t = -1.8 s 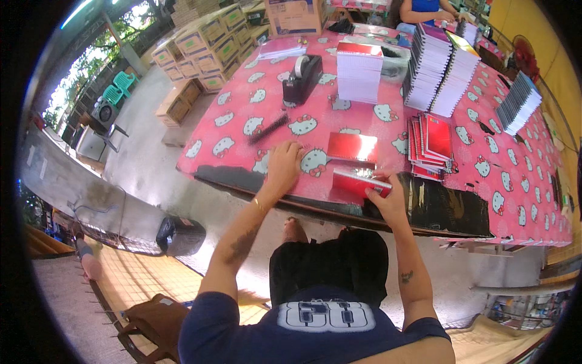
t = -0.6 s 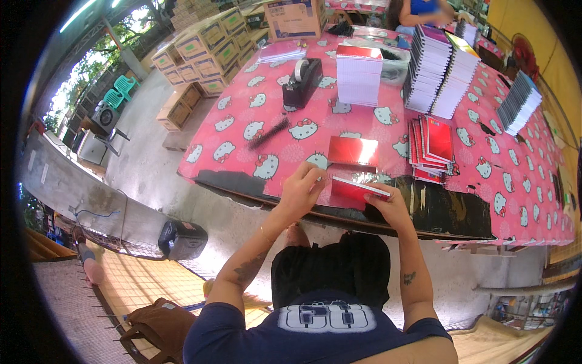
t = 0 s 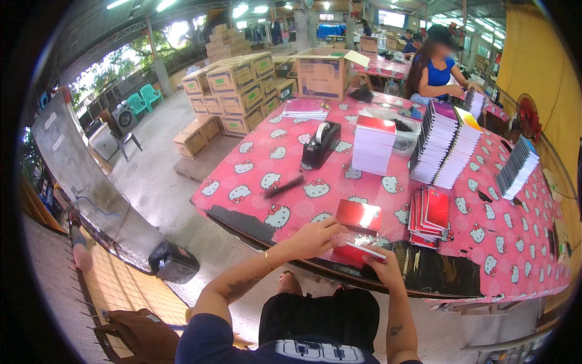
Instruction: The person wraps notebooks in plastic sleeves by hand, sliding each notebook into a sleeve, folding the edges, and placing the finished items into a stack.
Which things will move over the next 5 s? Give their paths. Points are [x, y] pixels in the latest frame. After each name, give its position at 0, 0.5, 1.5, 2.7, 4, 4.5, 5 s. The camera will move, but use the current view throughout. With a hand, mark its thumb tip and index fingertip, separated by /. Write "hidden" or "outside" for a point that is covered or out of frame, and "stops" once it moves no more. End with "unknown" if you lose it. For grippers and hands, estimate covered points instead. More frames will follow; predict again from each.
red notebook: [356, 253] [359, 255] [354, 246] [359, 256] [367, 255] [432, 205] [433, 205]
red notebook: [358, 215] [358, 215] [358, 215] [358, 215] [358, 215] [361, 214] [365, 246]
left hand: [343, 245]/[341, 236] [350, 263]/[342, 230] [353, 286]/[359, 260] [362, 252]/[366, 242] [365, 252]/[372, 242] [345, 226]/[354, 217] [301, 183]/[296, 180]
right hand: [364, 258]/[362, 249] [361, 257]/[361, 249] [362, 255]/[360, 244] [371, 257]/[373, 251] [376, 248]/[377, 240] [416, 226]/[426, 204] [372, 252]/[378, 243]

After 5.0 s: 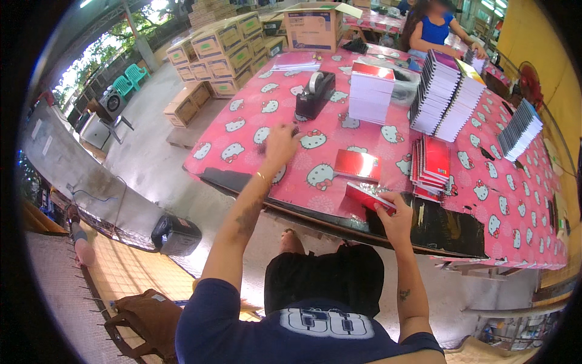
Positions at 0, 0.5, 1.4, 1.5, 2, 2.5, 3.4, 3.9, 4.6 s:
red notebook: [368, 198] [365, 198] [363, 203] [362, 206] [360, 205] [355, 205] [360, 208] [366, 207] [365, 211]
left hand: [298, 135]/[293, 132] [288, 142]/[286, 135] [333, 188]/[337, 179] [333, 190]/[338, 182] [343, 198]/[344, 176] [346, 228]/[340, 195] [358, 217]/[361, 185] [372, 215]/[373, 180] [369, 205]/[368, 200]
right hand: [376, 205]/[382, 195] [370, 205]/[370, 195] [370, 209]/[369, 199] [370, 211]/[367, 201] [366, 211]/[365, 201] [362, 208]/[360, 199] [362, 213]/[357, 202] [358, 214]/[356, 202] [383, 208]/[380, 201]

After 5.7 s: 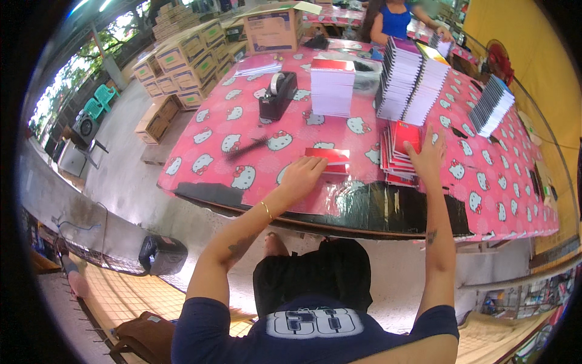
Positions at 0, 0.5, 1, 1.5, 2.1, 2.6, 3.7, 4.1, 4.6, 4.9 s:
red notebook: [328, 157] [345, 193] [335, 191] [334, 190] [335, 191] [333, 198] [333, 201] [329, 198] [326, 195] [324, 193]
left hand: [320, 173]/[326, 162] [259, 145]/[256, 142] [305, 186]/[307, 180] [301, 185]/[302, 176] [306, 182]/[306, 171] [315, 193]/[312, 172] [326, 209]/[311, 172] [339, 240]/[335, 204] [338, 231]/[335, 197] [340, 237]/[341, 204]
right hand: [410, 144]/[433, 126] [355, 196]/[357, 186] [342, 196]/[341, 187] [341, 198]/[337, 187] [341, 198]/[337, 186] [340, 202]/[336, 191] [336, 200]/[333, 188] [336, 205]/[334, 193] [333, 204]/[330, 190] [332, 204]/[329, 189]

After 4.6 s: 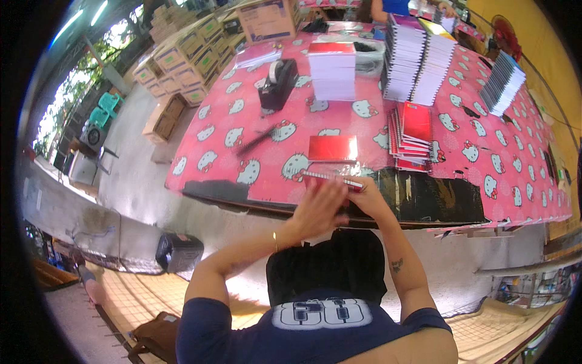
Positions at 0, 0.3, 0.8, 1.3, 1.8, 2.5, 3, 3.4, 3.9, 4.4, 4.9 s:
red notebook: [332, 185] [328, 184] [341, 191] [346, 191] [419, 113] [420, 122] stops
red notebook: [333, 148] [333, 148] [333, 148] [333, 148] [337, 147] [345, 181] [336, 182] [337, 180] [337, 184] [337, 191] [334, 187]
left hand: [347, 221]/[342, 186] [349, 228]/[348, 193] [346, 185]/[348, 177] [348, 193]/[349, 181] [334, 163]/[335, 152] [263, 136]/[258, 130] [302, 175]/[303, 170] [303, 181]/[304, 169] [303, 178]/[303, 168] [313, 183]/[310, 165] [327, 202]/[310, 167]
right hand: [341, 193]/[336, 179] [339, 193]/[335, 178] [362, 192]/[357, 180] [363, 182]/[368, 181] [404, 139]/[415, 114] [357, 186]/[358, 177] [345, 185]/[344, 177] [344, 183]/[342, 174] [345, 187]/[343, 178] [344, 191]/[341, 184] [340, 190]/[337, 177]

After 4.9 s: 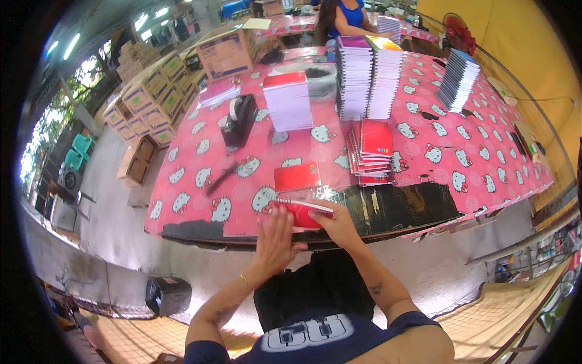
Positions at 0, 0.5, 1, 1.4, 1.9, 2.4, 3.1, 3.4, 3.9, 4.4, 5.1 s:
red notebook: [302, 213] [300, 212] [298, 218] [298, 221] [302, 219] [307, 221] [383, 123] [369, 135] [361, 140] stops
red notebook: [298, 177] [298, 177] [298, 177] [298, 177] [298, 177] [298, 177] [298, 177] [304, 191] [309, 237] [306, 199] [313, 199]
left hand: [298, 228]/[276, 198] [306, 238]/[288, 207] [312, 239]/[297, 209] [313, 232]/[297, 199] [313, 230]/[303, 205] [308, 219]/[304, 208] [308, 151]/[305, 138] [312, 205]/[303, 177] [302, 245]/[304, 221] [297, 206]/[287, 185] [300, 204]/[299, 190]
right hand: [307, 215]/[303, 204] [301, 215]/[295, 203] [302, 224]/[296, 210] [302, 229]/[294, 217] [302, 223]/[297, 211] [320, 214]/[321, 212] [391, 123]/[390, 114] [374, 134]/[377, 127] [320, 244]/[308, 221] [313, 203]/[322, 175] [315, 200]/[319, 187]

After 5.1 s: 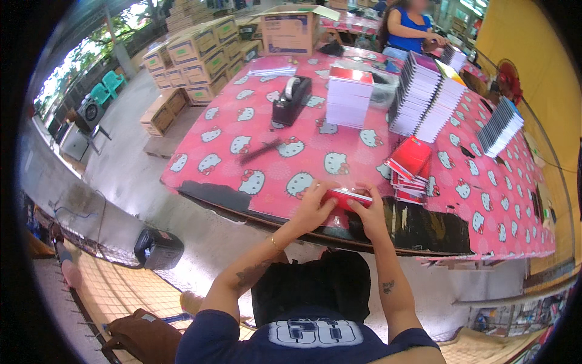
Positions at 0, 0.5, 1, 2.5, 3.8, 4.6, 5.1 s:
red notebook: [347, 198] [341, 200] [337, 200] [340, 212] [341, 212] [346, 215] [351, 212]
left hand: [334, 199]/[337, 185] [276, 149]/[273, 145] [304, 186]/[304, 176] [329, 213]/[320, 181] [346, 220]/[341, 184] [347, 210]/[350, 202] [342, 212]/[351, 198]
right hand: [349, 200]/[355, 188] [346, 207]/[345, 196] [344, 207]/[342, 198] [343, 215]/[341, 205] [340, 216]/[335, 202] [364, 213]/[362, 204] [361, 205]/[367, 199]

